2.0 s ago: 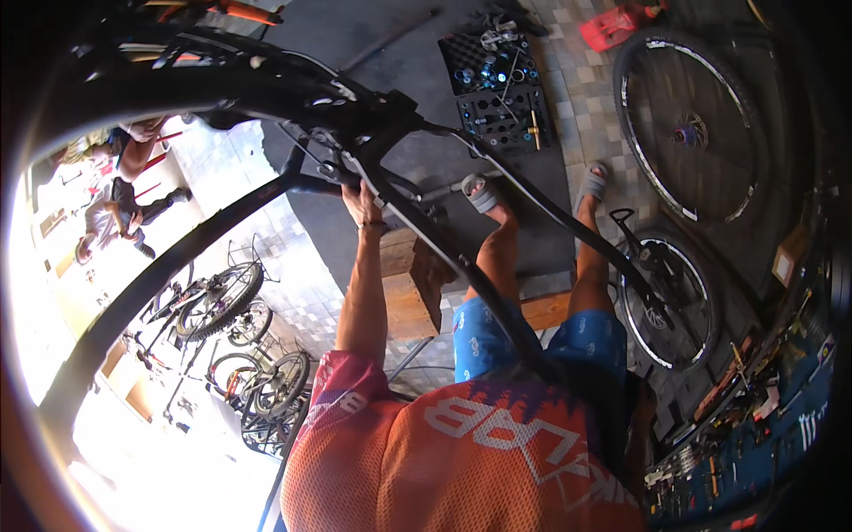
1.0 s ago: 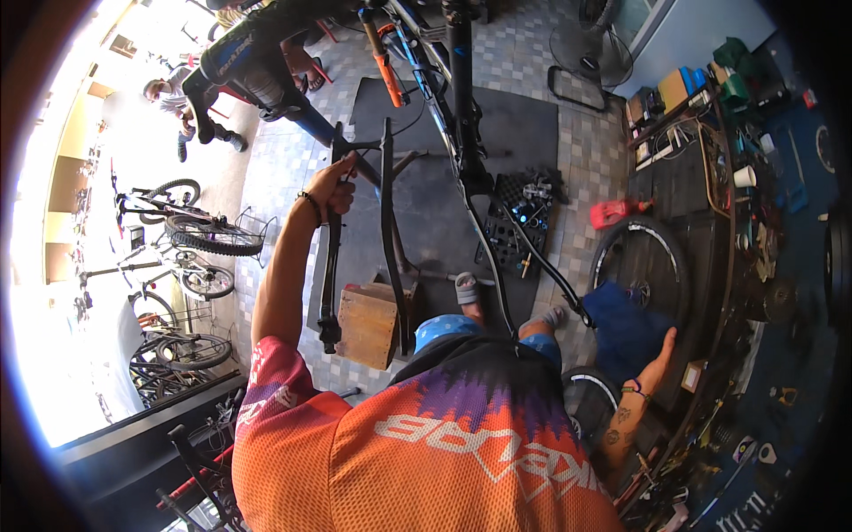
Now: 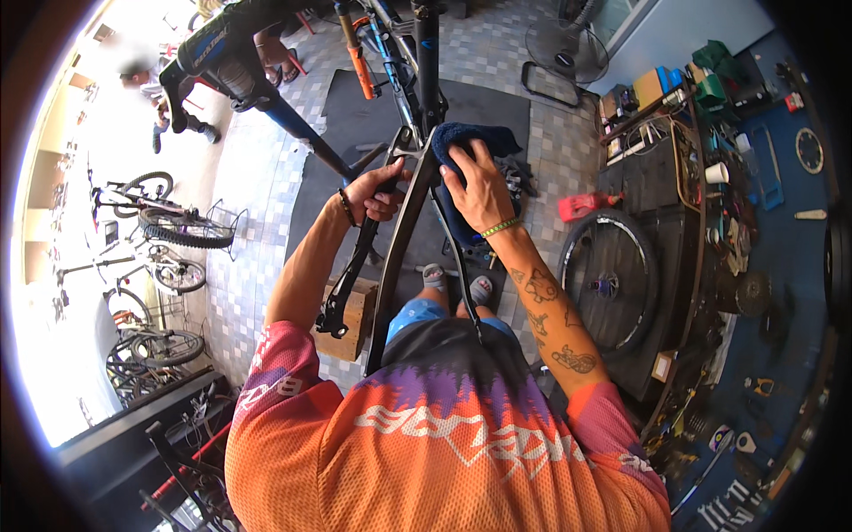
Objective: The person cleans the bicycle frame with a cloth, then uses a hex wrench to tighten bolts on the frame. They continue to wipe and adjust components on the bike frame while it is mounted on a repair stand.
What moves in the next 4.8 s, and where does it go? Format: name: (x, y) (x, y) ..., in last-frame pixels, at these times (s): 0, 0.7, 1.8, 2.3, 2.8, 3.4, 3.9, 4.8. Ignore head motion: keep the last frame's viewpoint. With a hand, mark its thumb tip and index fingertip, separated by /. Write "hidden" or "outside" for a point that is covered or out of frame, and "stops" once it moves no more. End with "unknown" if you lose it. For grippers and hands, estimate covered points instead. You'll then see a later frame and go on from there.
black forked bicycle swingarm: (379, 239) (341, 205) (353, 218) (355, 203) (348, 207) (344, 207) (347, 210) (344, 201)
blue microfiber cloth: (473, 166) (445, 163) (400, 165) (412, 146) (421, 149) (407, 164) (405, 169) (432, 171)
left hand: (397, 159)/(407, 184) (376, 149)/(380, 183) (375, 202)/(367, 206) (380, 198)/(364, 204) (376, 197)/(362, 209) (381, 203)/(363, 211) (385, 204)/(367, 207) (370, 193)/(371, 203)
right hand: (447, 167)/(454, 148) (483, 135)/(467, 131) (397, 153)/(404, 148) (417, 139)/(421, 133) (420, 154)/(424, 141) (415, 168)/(409, 150) (418, 170)/(412, 151) (452, 140)/(457, 145)

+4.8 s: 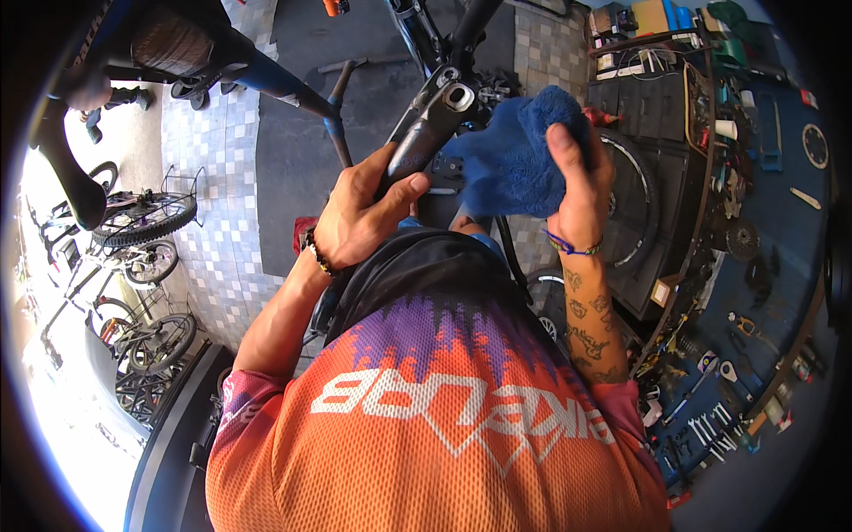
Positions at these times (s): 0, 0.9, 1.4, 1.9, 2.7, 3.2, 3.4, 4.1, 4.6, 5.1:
black forked bicycle swingarm: (379, 186) (377, 171) (378, 177) (379, 178) (383, 171) (367, 173) (381, 164) (410, 171) (390, 174) (351, 158)
blue microfiber cloth: (516, 153) (473, 153) (469, 150) (500, 133) (487, 150) (496, 138) (486, 169) (513, 138) (463, 126) (443, 109)
left hand: (424, 178)/(414, 180) (432, 176)/(410, 169) (422, 179)/(403, 170) (417, 165)/(397, 174) (417, 158)/(403, 177) (398, 177)/(406, 174) (398, 175)/(400, 176) (416, 189)/(390, 204) (394, 185)/(379, 192) (351, 130)/(331, 140)
right hand: (554, 122)/(543, 116) (485, 110)/(468, 110) (490, 118)/(471, 111) (524, 101)/(510, 98) (522, 129)/(529, 116) (513, 154)/(533, 138) (520, 168)/(522, 175) (496, 120)/(484, 104) (453, 107)/(449, 89) (415, 143)/(434, 119)

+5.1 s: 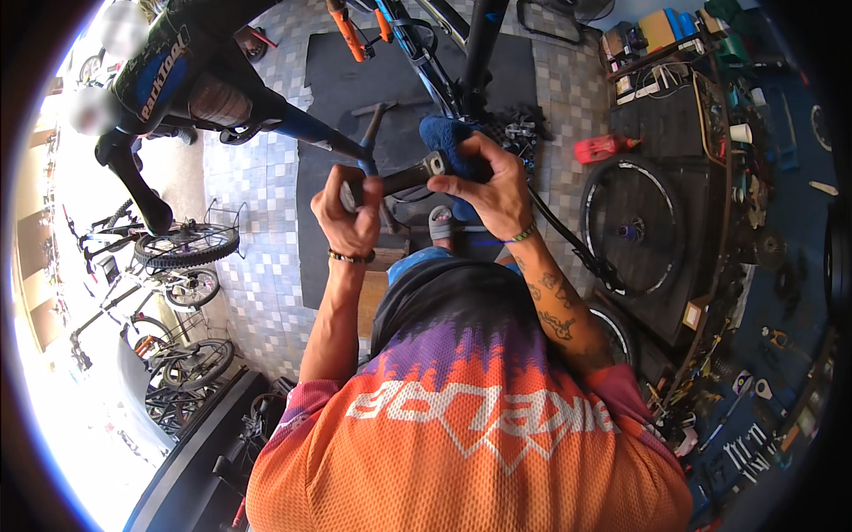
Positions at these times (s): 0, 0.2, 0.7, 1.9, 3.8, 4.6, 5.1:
black forked bicycle swingarm: (377, 197) (344, 180) (333, 185) (339, 196) (415, 236) (414, 216) (415, 209)
blue microfiber cloth: (453, 150) (464, 177) (417, 152) (398, 174) (468, 163) (494, 190) (508, 194)
left hand: (375, 172)/(359, 181) (322, 153)/(328, 165) (310, 156)/(327, 162) (327, 171)/(329, 174) (456, 208)/(451, 216) (484, 200)/(456, 209) (490, 192)/(461, 200)
right hand: (430, 182)/(447, 160) (450, 163)/(457, 147) (369, 198)/(376, 169) (398, 177)/(401, 167) (474, 170)/(478, 164) (502, 183)/(502, 163) (526, 175)/(512, 160)

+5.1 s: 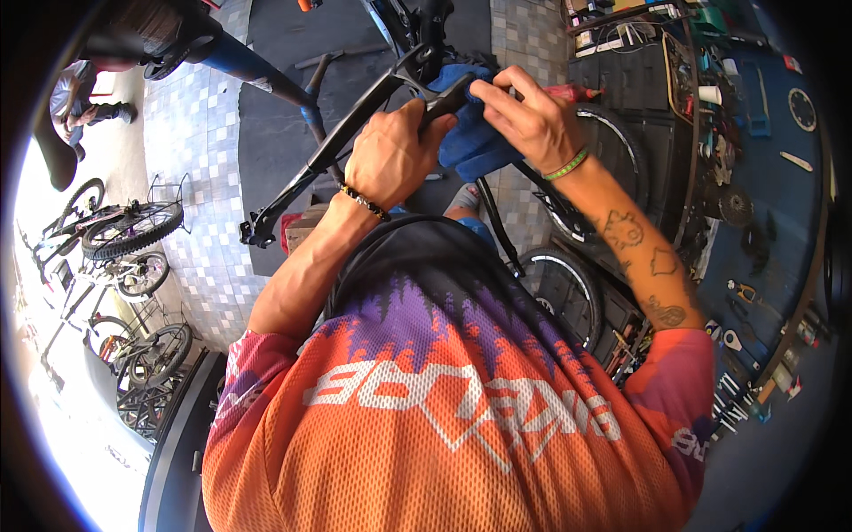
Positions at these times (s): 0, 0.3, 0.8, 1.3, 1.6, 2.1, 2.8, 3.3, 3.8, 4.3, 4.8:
black forked bicycle swingarm: (366, 144) (362, 148) (365, 148) (369, 152) (366, 160) (361, 163) (358, 165) (364, 170) (362, 151) (356, 160) (373, 160)
blue microfiber cloth: (473, 124) (455, 144) (482, 125) (465, 126) (468, 122) (459, 132) (449, 147) (528, 130) (465, 162) (429, 152) (459, 142)
left hand: (452, 123)/(418, 133) (448, 115)/(416, 126) (445, 112)/(412, 129) (451, 120)/(420, 129) (455, 122)/(421, 132) (438, 122)/(408, 134) (433, 129)/(401, 139) (418, 118)/(402, 145) (409, 101)/(396, 133) (404, 99)/(396, 127) (410, 92)/(402, 121)
right hand: (492, 104)/(478, 87) (469, 104)/(468, 85) (511, 81)/(499, 82) (471, 89)/(479, 91) (476, 82)/(491, 83) (471, 89)/(468, 96) (454, 92)/(447, 96) (594, 121)/(556, 100) (476, 150)/(481, 136) (440, 167)/(449, 143) (362, 196)/(368, 191)

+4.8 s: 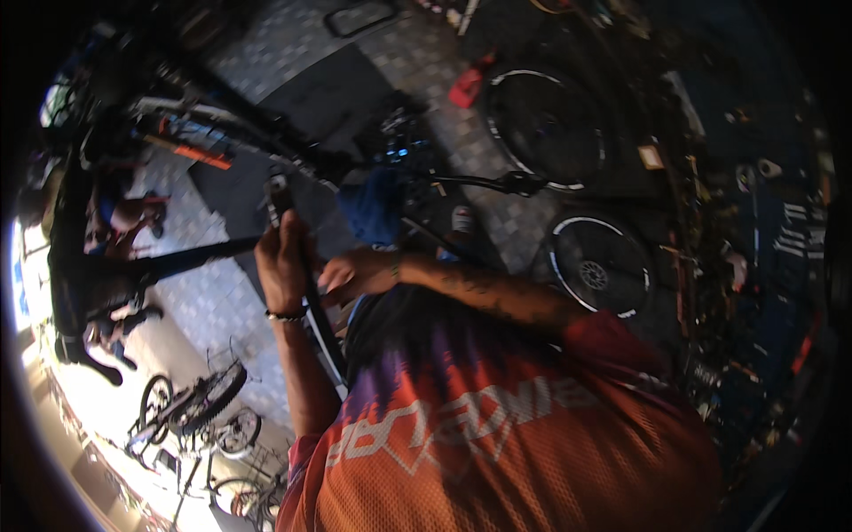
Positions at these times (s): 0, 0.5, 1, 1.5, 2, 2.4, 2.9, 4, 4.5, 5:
black forked bicycle swingarm: (304, 273) (308, 275) (323, 310) (331, 295) (352, 295) (341, 248) (344, 240) stops
thin black-handled brush: hidden hidden hidden (599, 10) outside (410, 87) (366, 101) (351, 89) (348, 96) (358, 101)
left hand: (289, 211)/(305, 230) (278, 262)/(302, 278) (292, 272)/(308, 297) (298, 250)/(314, 277) (314, 244)/(330, 265) (350, 210)/(355, 235) (362, 203)/(363, 231) stops
right hand: (323, 297)/(334, 288) (409, 228)/(402, 230) (594, 31)/(607, 23) (594, 14)/(596, 14) outside (405, 90)/(395, 84) (353, 117)/(344, 108) (339, 102)/(337, 103) (342, 89)/(339, 102) (347, 104)/(348, 103)

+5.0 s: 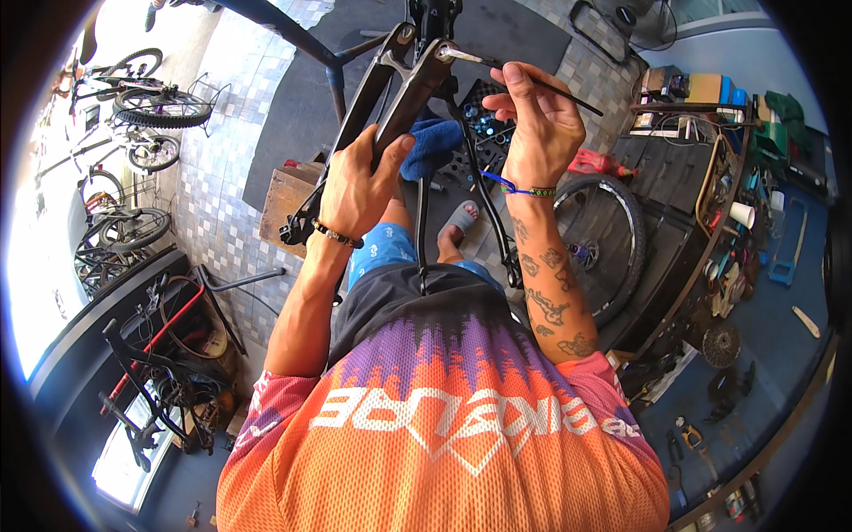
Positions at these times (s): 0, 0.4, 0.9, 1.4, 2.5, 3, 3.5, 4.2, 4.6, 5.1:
black forked bicycle swingarm: (366, 137) (366, 139) (367, 138) (367, 139) (365, 140) (374, 132) (373, 131) (371, 131) (302, 135) (346, 134)
thin black-handled brush: (523, 77) (526, 83) (523, 93) (526, 99) (532, 105) (526, 107) (524, 100) (520, 106) (568, 114) (345, 93)
left hand: (410, 138)/(389, 151) (409, 139)/(387, 156) (409, 139)/(388, 153) (411, 138)/(390, 152) (418, 142)/(397, 153) (414, 140)/(391, 155) (413, 138)/(390, 157) (411, 140)/(388, 156) (334, 147)/(320, 164) (386, 150)/(347, 146)
right hand: (513, 67)/(515, 68) (505, 69)/(524, 72) (491, 75)/(513, 84) (495, 73)/(514, 89) (514, 85)/(520, 96) (500, 83)/(514, 99) (498, 75)/(511, 93) (499, 84)/(510, 96) (582, 108)/(560, 109) (366, 77)/(356, 90)

